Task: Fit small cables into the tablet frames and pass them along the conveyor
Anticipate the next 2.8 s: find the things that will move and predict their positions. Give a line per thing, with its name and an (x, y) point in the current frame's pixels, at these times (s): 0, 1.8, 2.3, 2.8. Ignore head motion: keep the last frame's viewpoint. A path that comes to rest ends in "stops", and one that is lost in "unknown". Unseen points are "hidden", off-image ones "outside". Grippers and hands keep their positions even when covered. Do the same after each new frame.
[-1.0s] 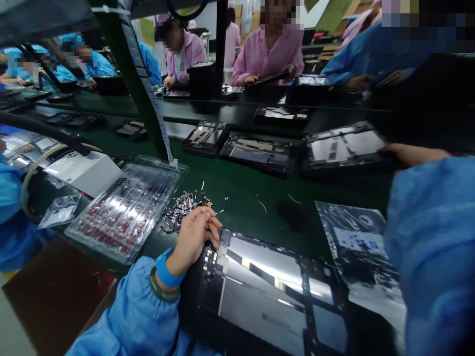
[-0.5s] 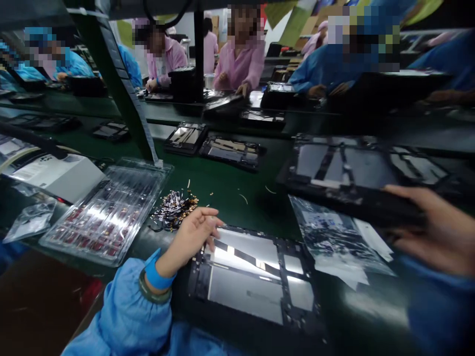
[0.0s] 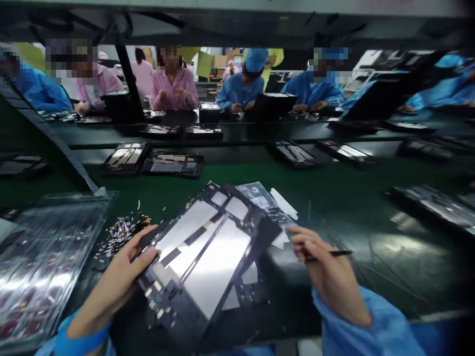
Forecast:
black tablet frame with silver panel: (203, 257) (210, 277) stops

